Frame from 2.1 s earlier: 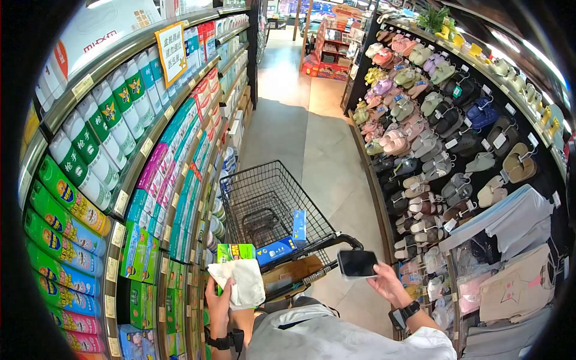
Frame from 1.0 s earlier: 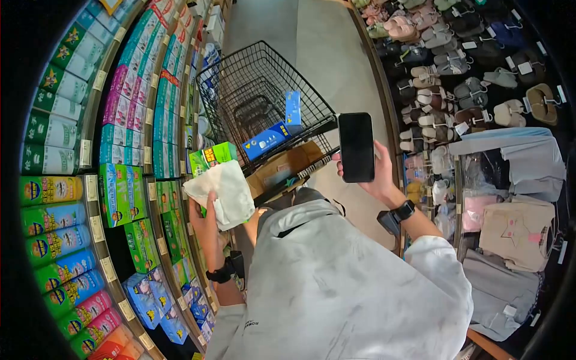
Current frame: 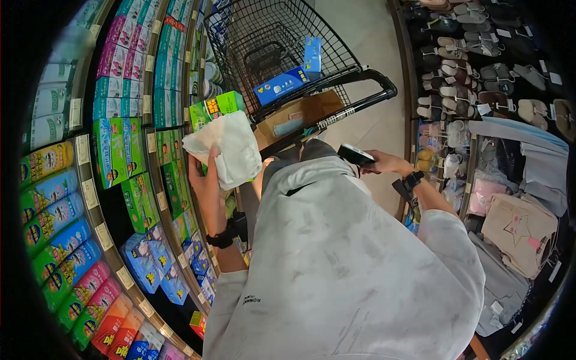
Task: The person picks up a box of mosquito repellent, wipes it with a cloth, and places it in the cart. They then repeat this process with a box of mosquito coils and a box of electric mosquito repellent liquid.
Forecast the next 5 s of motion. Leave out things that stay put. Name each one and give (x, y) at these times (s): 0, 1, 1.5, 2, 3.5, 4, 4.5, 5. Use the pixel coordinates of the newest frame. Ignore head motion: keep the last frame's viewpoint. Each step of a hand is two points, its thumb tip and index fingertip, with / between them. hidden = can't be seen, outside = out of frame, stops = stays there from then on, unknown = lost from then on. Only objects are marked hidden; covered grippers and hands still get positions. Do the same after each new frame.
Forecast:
white cloth: (229, 148) (217, 152) (242, 137) (364, 53) (307, 78) (292, 70) (269, 113) (275, 105)
green mosquito repellent box: (216, 113) (204, 115) (229, 96) (258, 118) (263, 91) (264, 99) (226, 107) (245, 106)
left hand: (213, 150)/(197, 142) (201, 155)/(188, 147) (231, 135)/(217, 122) (249, 125)/(232, 104) (264, 111)/(209, 85) (269, 129)/(237, 88) (218, 104)/(203, 95) (225, 102)/(196, 99)
right hand: (364, 169)/(357, 165) (338, 170)/(332, 160) (315, 126)/(300, 118) (355, 71)/(353, 65) (282, 95)/(276, 77) (288, 66)/(278, 57) (265, 120)/(257, 95) (268, 116)/(259, 107)

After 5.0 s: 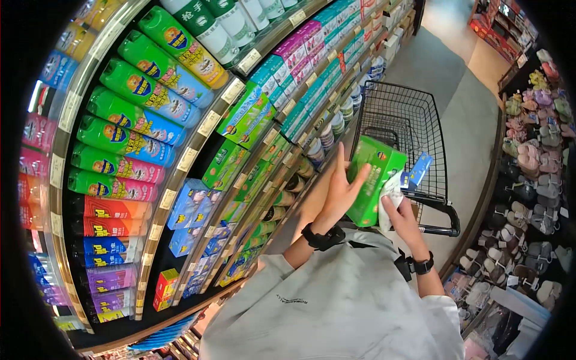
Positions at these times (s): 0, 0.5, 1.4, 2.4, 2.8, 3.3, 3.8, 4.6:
white cloth: (391, 195) (399, 188) (393, 192) (372, 225) (409, 213) (404, 186) (433, 175) (404, 189)
green mosquito repellent box: (373, 181) (375, 196) (363, 180) (370, 169) (381, 198) (374, 207) (387, 190) (372, 203)
left hand: (367, 169)/(345, 148) (372, 187)/(379, 172) (358, 179)/(344, 148) (367, 189)/(350, 159) (371, 209)/(369, 164) (372, 213)/(378, 180) (362, 190)/(352, 155) (371, 189)/(352, 149)
right hand: (383, 199)/(379, 188) (405, 181)/(393, 174) (393, 187)/(384, 178) (393, 198)/(368, 194) (415, 189)/(394, 184) (388, 209)/(398, 178) (422, 188)/(426, 170) (383, 204)/(386, 184)

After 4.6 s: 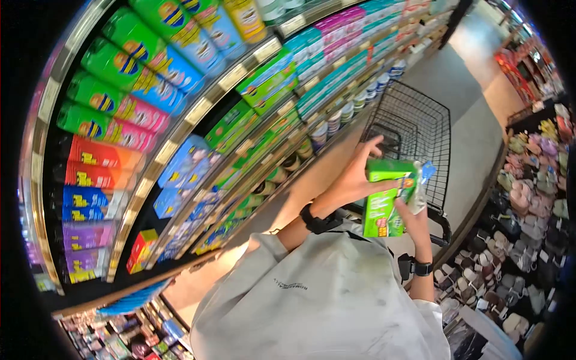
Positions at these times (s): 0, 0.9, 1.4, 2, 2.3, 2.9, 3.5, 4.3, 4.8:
white cloth: (419, 191) (397, 194) (432, 192) (448, 220) (446, 212) (463, 196) (437, 215) (457, 227) (455, 244)
green mosquito repellent box: (388, 198) (366, 194) (405, 217) (415, 192) (410, 178) (410, 178) (408, 238) (395, 168) (379, 137)
left hand: (393, 184)/(382, 140) (370, 203)/(383, 184) (396, 224)/(414, 193) (427, 196)/(422, 167) (441, 226)/(438, 186) (443, 186)/(433, 160) (433, 234)/(447, 217) (424, 170)/(422, 145) (390, 144)/(385, 134)
right hand: (397, 201)/(402, 183) (394, 205)/(401, 181) (435, 212)/(424, 208) (430, 227)/(428, 203) (429, 224)/(443, 195) (461, 198)/(456, 188) (440, 215)/(427, 212) (456, 227)/(454, 221) (455, 243)/(452, 237)

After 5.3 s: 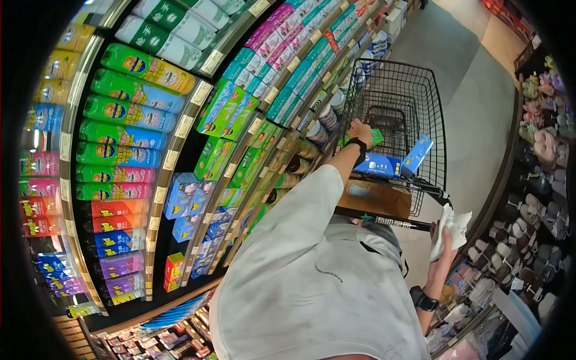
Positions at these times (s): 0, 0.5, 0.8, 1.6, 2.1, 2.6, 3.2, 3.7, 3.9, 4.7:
white cloth: (450, 230) (440, 227) (393, 208) (405, 186) (427, 134) (436, 102) (440, 93) (439, 95) (440, 98) (440, 91)
green mosquito repellent box: (371, 137) (364, 119) (385, 51) stops
teal and white repellent liquid box: hidden hidden (233, 72) (233, 72) (233, 72) (233, 72) (234, 72) (236, 71) (237, 70) (282, 61)
black wire shopping cart: (394, 139) (394, 139) (387, 137) (378, 124) (403, 93) (411, 74) (412, 68) (411, 66) (410, 68) (403, 63)
left hand: (363, 129)/(358, 125) (366, 136)/(360, 130) (320, 148)/(318, 148) (326, 179)/(329, 173) (318, 108)/(317, 108) (238, 74)/(220, 67) (241, 74)/(227, 71) (241, 75)/(226, 67) (244, 74)/(232, 67) (259, 45)/(267, 45)
right hand: (447, 230)/(453, 219) (436, 228)/(443, 218) (390, 219)/(397, 206) (401, 197)/(410, 189) (423, 143)/(431, 136) (434, 110)/(440, 105) (439, 101)/(444, 97) (437, 101)/(442, 97) (438, 105)/(444, 103) (440, 97)/(443, 96)

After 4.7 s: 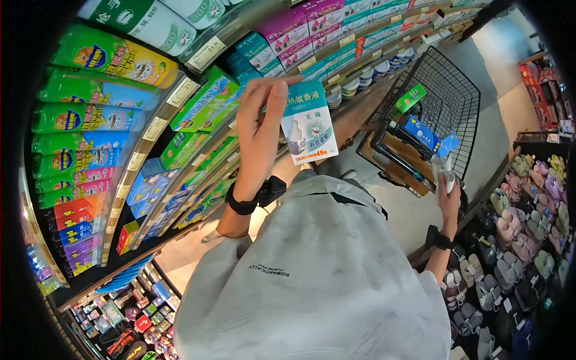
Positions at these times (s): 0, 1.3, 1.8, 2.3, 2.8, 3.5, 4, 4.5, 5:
white cloth: (444, 172) (412, 140) (401, 143) (416, 146) (408, 149) (409, 164) (406, 147) (401, 152) (375, 132)
teal and white repellent liquid box: (307, 121) (384, 126) (380, 131) (387, 137) (382, 141) (384, 146) (374, 137) (376, 149) (346, 117)
left hand: (285, 87)/(295, 83) (384, 127)/(382, 95) (390, 145)/(394, 108) (389, 137)/(384, 94) (385, 157)/(387, 115) (380, 135)/(387, 104) (389, 165)/(392, 113) (384, 173)/(409, 126) (347, 133)/(345, 89)
right hand: (440, 178)/(443, 175) (388, 149)/(393, 129) (373, 155)/(400, 119) (390, 155)/(394, 134) (388, 158)/(415, 123) (417, 150)/(396, 137) (392, 154)/(396, 134) (421, 138)/(398, 126) (377, 125)/(364, 121)

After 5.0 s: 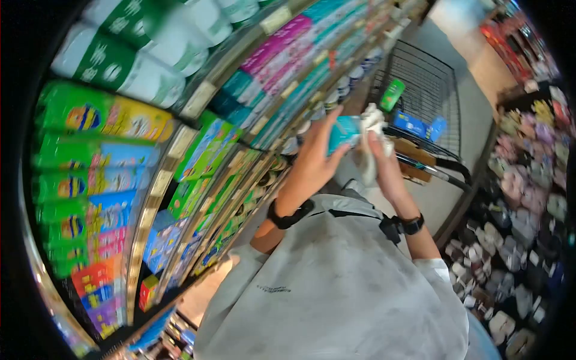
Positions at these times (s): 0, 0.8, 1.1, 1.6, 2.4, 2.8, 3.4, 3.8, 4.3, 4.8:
white cloth: (372, 140) (419, 174) (473, 172) (482, 182) (481, 179) (482, 188) (485, 157) (480, 144) (469, 146) (478, 146)
teal and white repellent liquid box: (344, 134) (408, 164) (443, 116) (412, 110) (404, 117) stops
thin-framed eyeglasses: hidden hidden hidden hidden hidden (405, 108) (468, 109) (480, 145) (465, 141) (460, 138)
left hand: (348, 148)/(338, 109) (400, 171)/(410, 142) (440, 123)/(440, 102) (408, 112)/(410, 100) (410, 103)/(404, 104) (406, 102)/(403, 104) (461, 98)/(457, 103) (471, 140)/(472, 150) (455, 122)/(453, 127) (452, 115)/(455, 108)
right hand: (373, 134)/(359, 132) (421, 160)/(404, 160) (481, 166)/(470, 161) (491, 177)/(480, 170) (488, 176)/(478, 170) (490, 186)/(480, 180) (486, 148)/(480, 145) (474, 140)/(468, 133) (463, 141)/(462, 135) (475, 142)/(475, 136)

